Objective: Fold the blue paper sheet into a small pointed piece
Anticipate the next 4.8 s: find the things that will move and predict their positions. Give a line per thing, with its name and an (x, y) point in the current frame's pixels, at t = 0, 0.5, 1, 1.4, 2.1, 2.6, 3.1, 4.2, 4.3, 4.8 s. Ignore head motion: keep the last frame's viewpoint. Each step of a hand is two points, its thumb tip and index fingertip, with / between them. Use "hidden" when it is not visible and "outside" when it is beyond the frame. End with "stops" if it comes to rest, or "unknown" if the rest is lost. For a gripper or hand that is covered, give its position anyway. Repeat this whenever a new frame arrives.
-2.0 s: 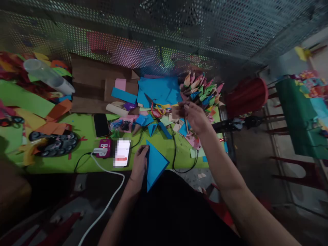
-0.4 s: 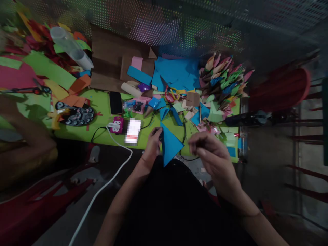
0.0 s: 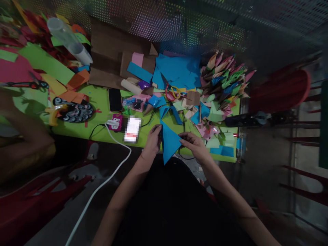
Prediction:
blue paper sheet: (170, 141) (177, 135) (175, 130) (169, 128) (164, 139) (164, 135) stops
left hand: (164, 124)/(161, 128) (180, 146)/(170, 126) (171, 136)/(170, 135) (164, 134)/(163, 137) (155, 146)/(157, 136) (158, 146)/(160, 142) (156, 136)/(155, 136) (154, 136)/(153, 137) stops
right hand: (179, 140)/(178, 138) (179, 133)/(187, 139) (178, 135)/(186, 140) (179, 141)/(181, 129) (176, 147)/(166, 141) (173, 141)/(170, 141) (171, 132)/(171, 133) (170, 132)/(175, 136) (170, 132)/(175, 136) (172, 132)/(173, 133)

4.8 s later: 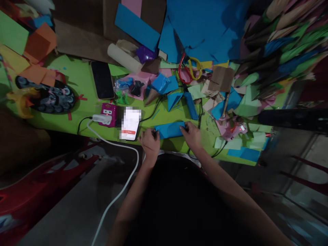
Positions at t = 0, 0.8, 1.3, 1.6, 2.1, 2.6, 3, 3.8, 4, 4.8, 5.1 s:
left hand: (156, 131)/(155, 132) (158, 132)/(158, 131) (158, 137)/(161, 130) (162, 139)/(162, 132) (161, 140)/(162, 133) (161, 140)/(162, 133) (161, 139)/(162, 133) (166, 143)/(171, 134) (167, 144)/(170, 135) (158, 148)/(162, 138) (157, 148)/(160, 139)
right hand: (180, 127)/(182, 128) (181, 126)/(182, 127) (180, 126)/(182, 127) (180, 127)/(182, 127) (180, 127)/(182, 128) (180, 126)/(182, 128) (180, 126)/(182, 127) (182, 125)/(182, 124) (180, 137)/(180, 128) (179, 146)/(177, 133) (181, 145)/(176, 136)

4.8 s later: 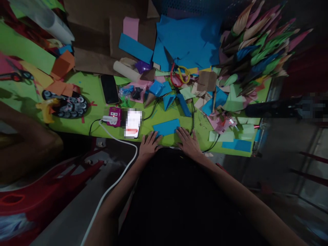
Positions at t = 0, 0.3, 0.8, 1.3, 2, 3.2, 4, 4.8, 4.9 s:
blue paper sheet: (167, 127) (167, 127) (165, 128) (163, 129) (163, 134) (164, 130) (166, 128) (166, 124) (166, 125)
left hand: (159, 145)/(162, 136) (157, 145)/(160, 136) (158, 143)/(157, 133) (153, 137)/(152, 126) (157, 135)/(159, 134) (157, 133)/(155, 137) (159, 145)/(157, 131) (158, 129)/(156, 131) (157, 128)/(156, 130)
right hand: (177, 142)/(175, 131) (179, 141)/(174, 133) (169, 132)/(163, 120) (169, 131)/(164, 124) (168, 130)/(166, 130) (169, 126)/(166, 125) (181, 136)/(171, 131) (175, 125)/(178, 129) (175, 124)/(178, 128)

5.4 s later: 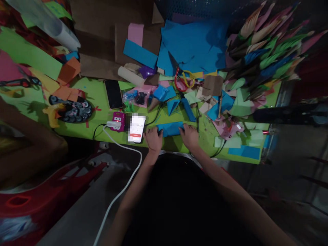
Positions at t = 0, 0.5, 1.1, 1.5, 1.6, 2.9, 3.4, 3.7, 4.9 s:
left hand: (161, 129)/(159, 131) (161, 129)/(159, 131) (160, 130)/(157, 130) (164, 131)/(164, 129) (166, 134)/(170, 131) (165, 146)/(166, 133) (163, 147)/(164, 134) (163, 146)/(164, 134) (162, 132)/(161, 128)
right hand: (180, 128)/(181, 130) (180, 128)/(182, 130) (180, 128)/(182, 131) (179, 128)/(181, 130) (179, 127)/(181, 129) (175, 144)/(174, 132) (171, 144)/(167, 134) (179, 138)/(179, 127) (186, 135)/(179, 134)

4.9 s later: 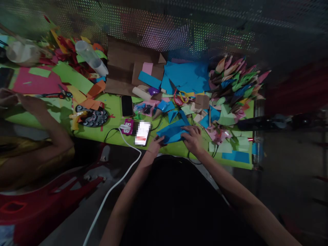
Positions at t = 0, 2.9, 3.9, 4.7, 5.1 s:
blue paper sheet: (173, 133) (175, 137) (173, 138) (166, 134) (167, 133)
left hand: (165, 135)/(163, 133) (172, 135)/(170, 132) (169, 136)/(167, 139) (160, 131)/(160, 135) (159, 129)/(160, 133)
right hand: (184, 138)/(179, 138) (176, 134)/(178, 134) (174, 124)/(174, 127) (178, 141)/(180, 140) (183, 133)/(182, 134)

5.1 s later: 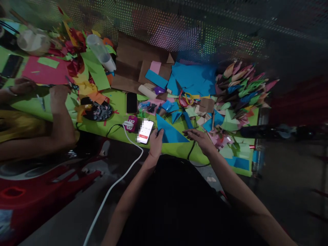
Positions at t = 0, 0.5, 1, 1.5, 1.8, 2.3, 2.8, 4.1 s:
blue paper sheet: (170, 133) (173, 136) (179, 141) (177, 139) (177, 140) (178, 141) (178, 143) (171, 137)
left hand: (162, 128)/(162, 132) (167, 132)/(166, 137) (173, 137)/(173, 140) (171, 137)/(172, 140) (172, 137)/(172, 140) (171, 137)/(171, 141) (172, 139)/(172, 142) (165, 133)/(164, 138)
right hand: (186, 134)/(184, 135) (179, 137)/(178, 134) (177, 124)/(180, 128) (175, 124)/(180, 127) (177, 124)/(180, 126) (173, 128)/(180, 130) (176, 123)/(178, 126) (172, 135)/(176, 138)

